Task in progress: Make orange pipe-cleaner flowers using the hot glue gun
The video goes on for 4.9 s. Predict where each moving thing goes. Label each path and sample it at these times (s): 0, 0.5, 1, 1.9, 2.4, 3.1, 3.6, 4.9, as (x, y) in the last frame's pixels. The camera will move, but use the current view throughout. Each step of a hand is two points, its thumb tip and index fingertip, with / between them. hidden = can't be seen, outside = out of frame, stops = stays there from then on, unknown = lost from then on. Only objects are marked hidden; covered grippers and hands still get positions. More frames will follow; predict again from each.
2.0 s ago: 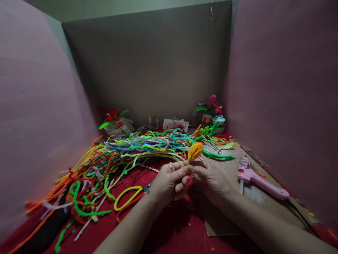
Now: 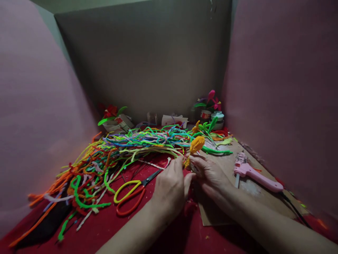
left hand: (190, 173)/(186, 160) (188, 163)/(190, 171) (186, 163)/(185, 172) (190, 171)/(189, 166) (181, 170)/(184, 171) (184, 166)/(187, 172) (188, 168)/(189, 175) (185, 166)/(183, 179)
right hand: (190, 159)/(189, 155) (189, 159)/(187, 158) (187, 164)/(185, 161) (188, 164)/(188, 162) (186, 163)/(186, 163) (188, 166)/(183, 159) (188, 163)/(187, 162) (185, 166)/(184, 164)

